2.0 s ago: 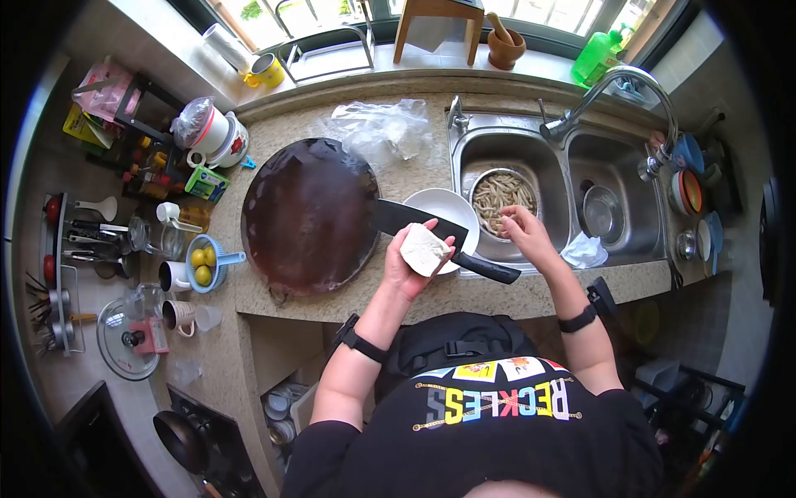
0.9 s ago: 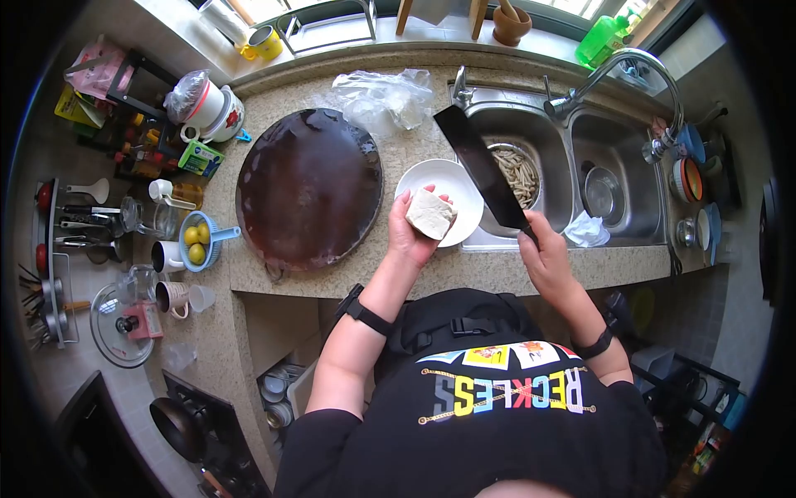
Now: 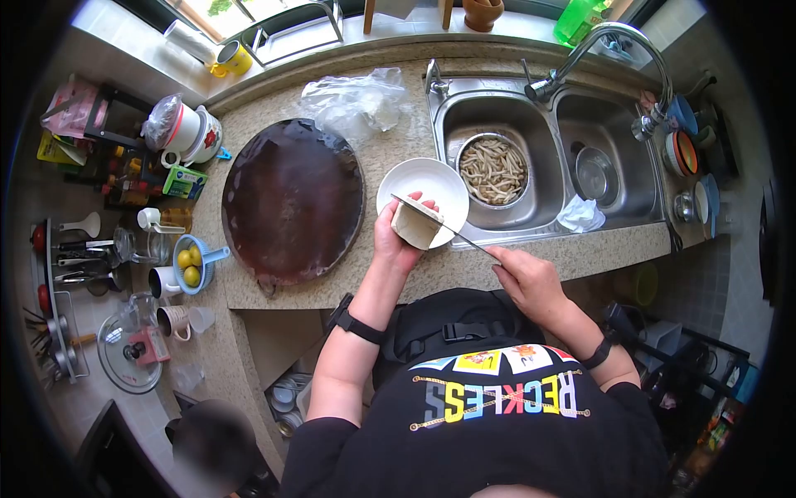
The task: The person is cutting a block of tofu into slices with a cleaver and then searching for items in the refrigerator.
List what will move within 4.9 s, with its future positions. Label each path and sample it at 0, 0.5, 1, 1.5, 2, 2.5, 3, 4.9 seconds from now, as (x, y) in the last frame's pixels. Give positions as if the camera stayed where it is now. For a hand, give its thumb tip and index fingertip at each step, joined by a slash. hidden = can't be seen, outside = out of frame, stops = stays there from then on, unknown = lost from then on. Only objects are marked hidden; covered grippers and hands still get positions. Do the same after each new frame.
white tofu block: (417, 224) (418, 221) (419, 218) (418, 215) (420, 214) (409, 212) stops
left hand: (395, 197)/(419, 191) (398, 194)/(420, 187) (395, 191)/(425, 185) (394, 190)/(422, 185) (402, 194)/(420, 186) (395, 195)/(409, 182) (395, 192)/(409, 181) (382, 180)/(402, 185)
right hand: (499, 266)/(493, 248) (493, 260)/(486, 241) (485, 255)/(482, 240) (480, 249)/(482, 243) (483, 243)/(488, 242) (484, 235)/(483, 235) (480, 231)/(477, 233) (487, 255)/(483, 240)

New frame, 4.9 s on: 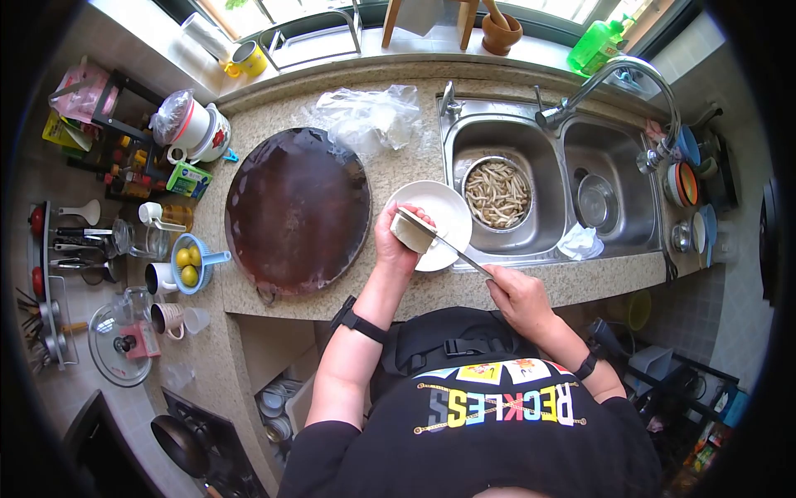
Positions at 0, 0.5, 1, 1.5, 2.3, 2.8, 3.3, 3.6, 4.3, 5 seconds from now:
black cleaver: (443, 240) (441, 239) (442, 240) (439, 238) (440, 238) (439, 238) (444, 236) (448, 237) (458, 232) (474, 221)
left hand: (392, 199)/(411, 207) (391, 199)/(412, 206) (385, 198)/(411, 204) (379, 196)/(404, 201) (381, 196)/(413, 202) (383, 198)/(421, 202) (409, 203)/(422, 197) (413, 206)/(420, 196) (418, 200)/(427, 193) (393, 213)/(404, 204)
right hand: (491, 281)/(488, 267) (490, 282)/(487, 266) (489, 281)/(485, 266) (486, 279)/(483, 267) (478, 275)/(477, 265) (474, 272)/(479, 266) (476, 268)/(483, 264) (474, 266)/(479, 261) (481, 259)/(475, 255) (496, 252)/(491, 249)

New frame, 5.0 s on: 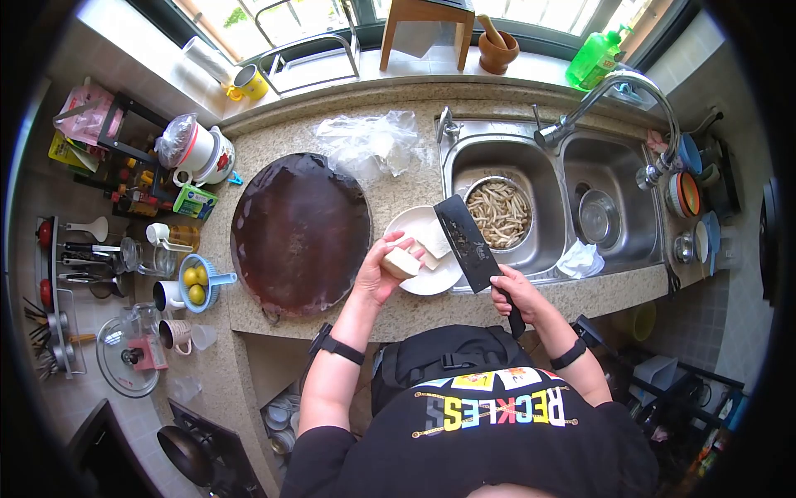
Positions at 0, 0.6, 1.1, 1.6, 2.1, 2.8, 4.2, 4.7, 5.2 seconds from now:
black cleaver: (471, 247) (450, 253) (435, 268) (438, 266) (439, 264) (434, 264) stops
white tofu block: (400, 263) (405, 251) stops
left hand: (391, 241)/(403, 231) (380, 213)/(402, 227) (380, 217)/(403, 228) (380, 216)/(405, 226) (374, 216)/(404, 224) (371, 217)/(403, 227) (369, 230)/(408, 228) stops
right hand: (492, 276)/(488, 274) (487, 296)/(487, 289) (480, 306)/(477, 296) (481, 303)/(480, 294) (480, 300)/(479, 293) (474, 301)/(476, 294) (464, 296)/(468, 290) (462, 296)/(465, 287) (460, 293)/(461, 294)

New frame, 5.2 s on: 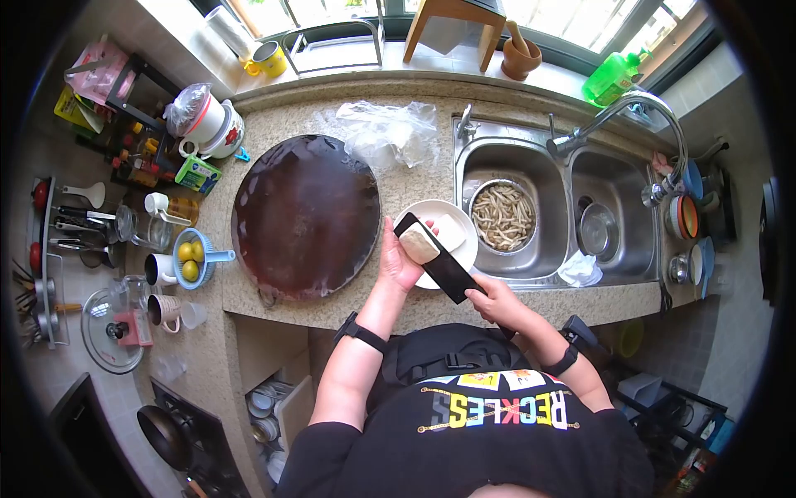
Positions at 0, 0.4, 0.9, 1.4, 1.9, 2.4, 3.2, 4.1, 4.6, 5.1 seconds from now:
black cleaver: (442, 263) (447, 259) (453, 250) (491, 242) (492, 246) (473, 258) (486, 248) (459, 226) (339, 233) (336, 238)
white tofu block: (418, 243) (427, 237) (437, 224) (478, 216) (478, 219) (455, 226) (423, 220) (446, 232) stops
white tofu slice: hidden hidden (412, 237) (446, 232) (447, 227) (445, 232) (442, 240) stops
left hand: (385, 214)/(416, 213) (396, 212)/(427, 208) (395, 209)/(418, 207) (447, 221)/(442, 203) (445, 220)/(440, 201) (485, 241)/(444, 188) (442, 220)/(421, 198) (364, 212)/(366, 203) (282, 238)/(284, 227) (327, 168)/(327, 157)
right hand: (468, 289)/(468, 290) (472, 285)/(468, 285) (477, 278)/(475, 276) (505, 274)/(503, 271) (507, 278)/(504, 273) (490, 285)/(487, 285) (500, 286)/(498, 284) (495, 278)/(495, 252) (367, 270)/(349, 240) (366, 204)/(368, 190)

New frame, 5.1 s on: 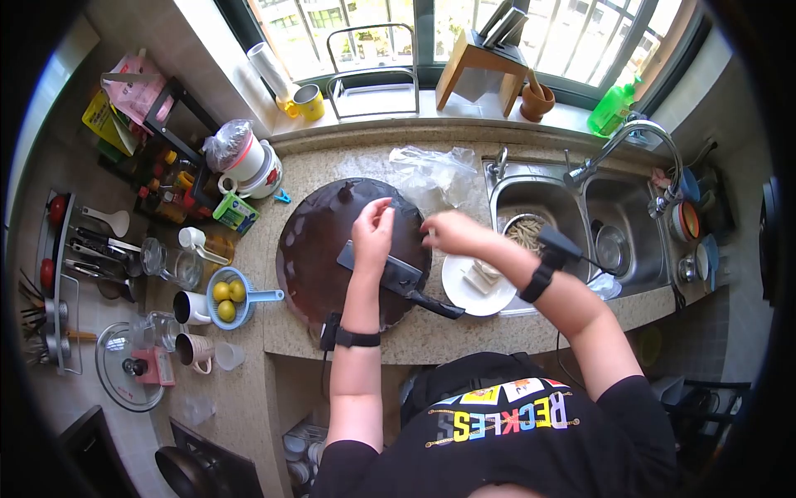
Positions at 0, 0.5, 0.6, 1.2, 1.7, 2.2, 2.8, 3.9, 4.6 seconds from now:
white tofu block: (451, 188) (456, 184) (457, 184) (463, 178) (568, 274) (630, 289) (626, 255) (627, 266) (630, 257)
clear plastic bag: (433, 176) (429, 179) (429, 178) (464, 161) (582, 278) (656, 290) (636, 272) (634, 261) (634, 262)
left hand: (392, 207)/(390, 197) (422, 183)/(416, 177) (424, 175)/(422, 173) (438, 163)/(457, 170) (576, 243)/(590, 247) (650, 269)/(657, 271) (640, 243)/(649, 246) (638, 245)/(645, 245) (639, 240)/(642, 240)
right hand: (427, 240)/(426, 227) (434, 192)/(418, 146) (432, 185)/(421, 159) (481, 142)/(475, 131) (626, 310)/(623, 266) (707, 277)/(678, 299) (669, 273)/(661, 266) (654, 236)/(648, 229) (650, 292)/(649, 280)

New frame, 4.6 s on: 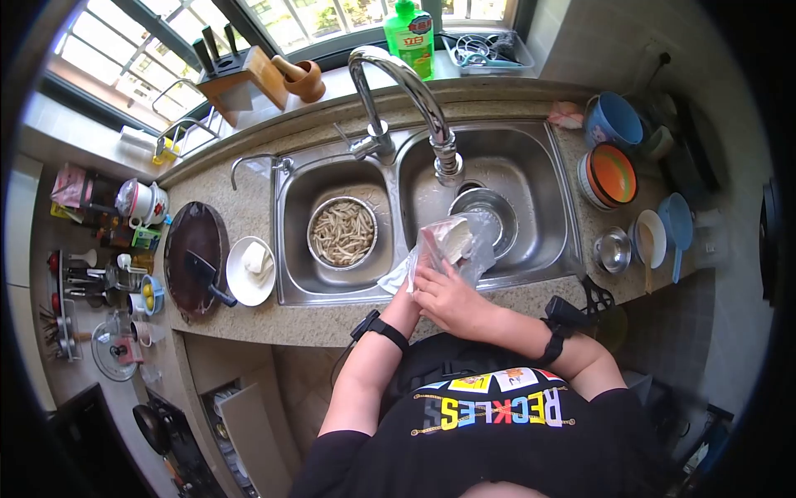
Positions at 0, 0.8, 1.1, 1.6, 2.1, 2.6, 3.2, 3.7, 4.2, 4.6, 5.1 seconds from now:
white tofu block: (454, 242) (446, 235) (452, 233) (473, 237) (511, 235) (513, 230) (483, 220) (483, 210) (502, 217) (494, 210) (450, 189)
clear plastic bag: (453, 250) (455, 241) (446, 240) (429, 239) (429, 252) (434, 238) stops
left hand: (425, 223)/(456, 219) (415, 213)/(452, 210) (428, 211)/(454, 206) (431, 210)/(442, 201) (427, 220)/(424, 206) (400, 204)/(395, 197) (341, 123)/(337, 119) (335, 135)/(333, 131) (461, 171)/(467, 169) (459, 174)/(467, 174) (417, 182)/(421, 176)
right hand: (425, 308)/(416, 290) (493, 250)/(489, 245) (502, 224)/(491, 223) (494, 214)/(471, 214) (532, 216)/(510, 213) (532, 211)/(514, 210) (493, 200)/(483, 200) (492, 191)/(484, 192) (512, 199)/(505, 197) (500, 193)/(496, 189) (456, 166)/(442, 163)

